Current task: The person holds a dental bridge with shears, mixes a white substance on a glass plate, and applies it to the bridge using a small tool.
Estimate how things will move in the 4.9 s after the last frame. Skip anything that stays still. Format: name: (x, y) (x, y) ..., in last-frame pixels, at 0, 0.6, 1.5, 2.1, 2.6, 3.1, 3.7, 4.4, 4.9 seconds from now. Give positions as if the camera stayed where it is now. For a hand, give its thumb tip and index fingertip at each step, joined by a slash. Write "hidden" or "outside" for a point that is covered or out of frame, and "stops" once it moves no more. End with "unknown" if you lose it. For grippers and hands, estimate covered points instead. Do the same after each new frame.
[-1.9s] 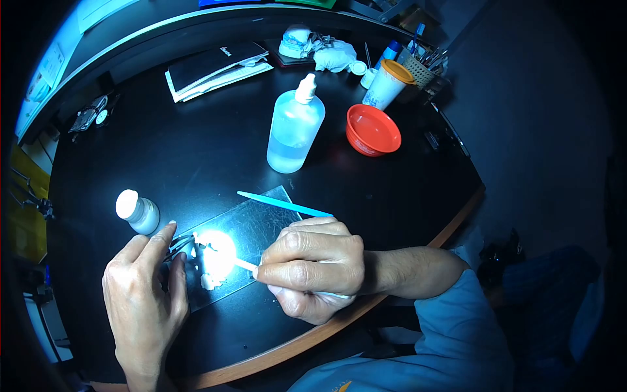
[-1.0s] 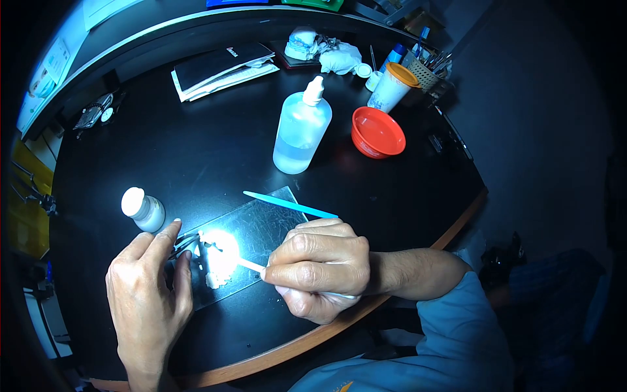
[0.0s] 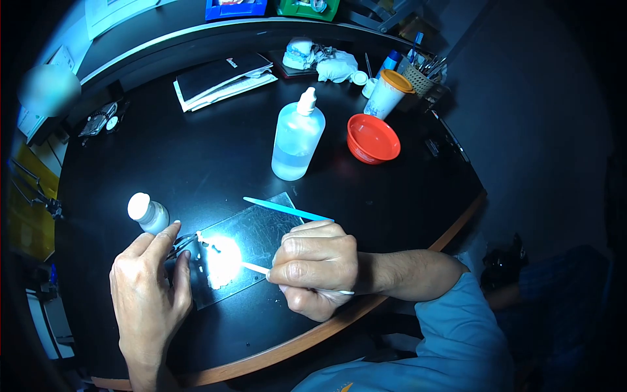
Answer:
metal shears with dental bridge: (183, 245) (178, 233) (184, 238) stops
small white dental tool: (265, 271) (305, 290) (308, 296) stops
left hand: (177, 256)/(173, 227) (166, 244)/(172, 224) (174, 247)/(180, 227) (176, 247)/(182, 227) (177, 252)/(181, 229) (177, 250)/(182, 228) stops
right hand: (288, 279)/(272, 276) (287, 290)/(277, 290) (286, 293)/(277, 294) unknown

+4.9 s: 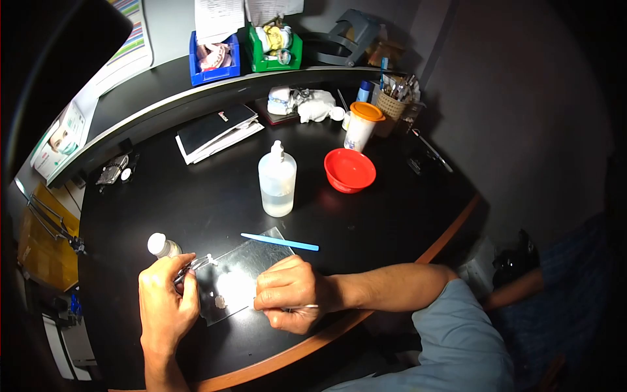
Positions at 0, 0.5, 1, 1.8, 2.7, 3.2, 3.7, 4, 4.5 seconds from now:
metal shears with dental bridge: (192, 267) (192, 263) (190, 263) (191, 263) (192, 263) (193, 264) (193, 264) (192, 265) (183, 254)
small white dental tool: (288, 309) (286, 311) (286, 312) (285, 312) (285, 311) (285, 311) (286, 310) (285, 310) (255, 306)

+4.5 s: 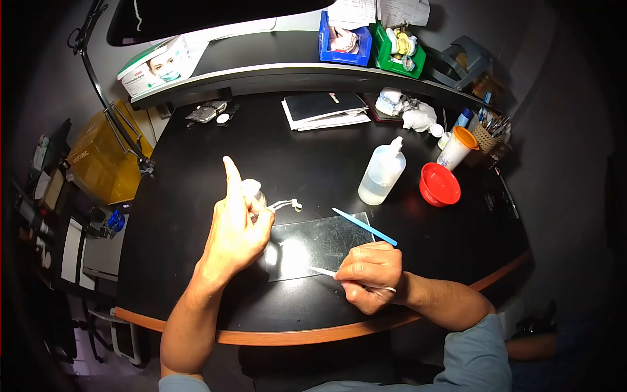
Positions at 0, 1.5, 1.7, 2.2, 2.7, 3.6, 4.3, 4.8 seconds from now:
metal shears with dental bridge: (277, 206) (277, 209) (278, 209) (283, 210) (276, 206) (290, 212) (289, 207) (294, 210)
small white dental tool: (335, 274) (334, 274) (336, 274) (336, 274) (337, 273) (338, 271) (361, 287) (360, 285)
left hand: (264, 212)/(222, 159) (268, 212)/(231, 154) (271, 213)/(252, 158) (278, 212)/(281, 203) (270, 211)/(236, 152) (285, 217)/(288, 192) (281, 213)/(287, 202) (285, 216)/(290, 206)

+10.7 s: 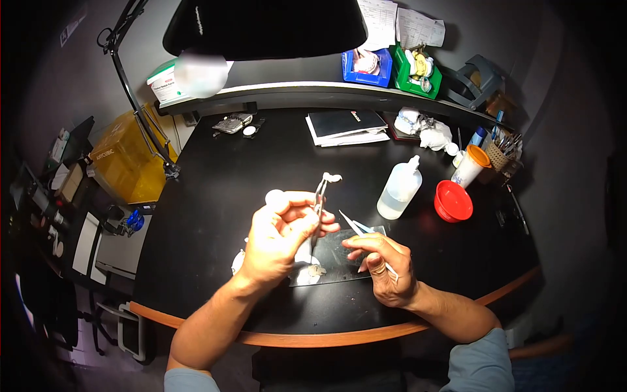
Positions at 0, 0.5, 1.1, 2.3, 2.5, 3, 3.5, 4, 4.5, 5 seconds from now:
metal shears with dental bridge: (319, 203) (351, 233) (370, 218) (368, 223) (369, 219) (369, 219) (367, 219) (367, 219) (367, 219) (361, 220)
small white dental tool: (367, 233) (369, 272) (380, 254) (381, 257) (382, 255) (383, 255) (382, 256) (381, 256) (381, 256) (375, 238)
left hand: (316, 218)/(318, 202) (346, 251)/(348, 229) (213, 186)/(211, 145) (214, 179)/(208, 189) (213, 180)/(211, 181) (232, 178)/(244, 178) (244, 177)/(248, 173) (256, 207)/(256, 206) (269, 211)/(274, 209) (270, 205)/(274, 203)
right hand: (368, 260)/(351, 244) (344, 263)/(344, 252) (364, 251)/(363, 257) (365, 253)/(365, 260) (363, 254)/(364, 255) (364, 253)/(363, 256) (362, 254)/(362, 256) (361, 254)/(362, 257) (362, 254)/(362, 257) (363, 252)/(366, 252)

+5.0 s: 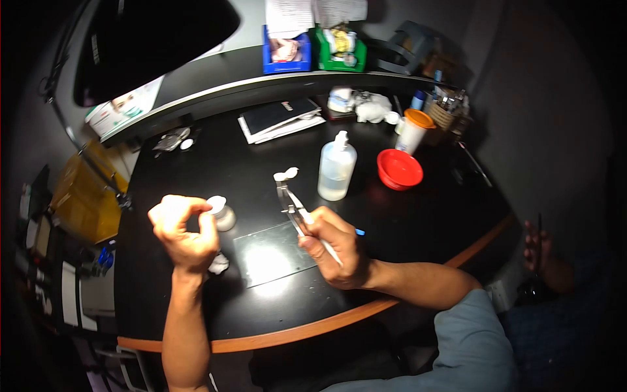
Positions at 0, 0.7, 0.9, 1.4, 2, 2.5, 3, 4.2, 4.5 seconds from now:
metal shears with dental bridge: (292, 209) (279, 205) stops
left hand: (205, 214)/(207, 211) (197, 207)/(194, 183) stops

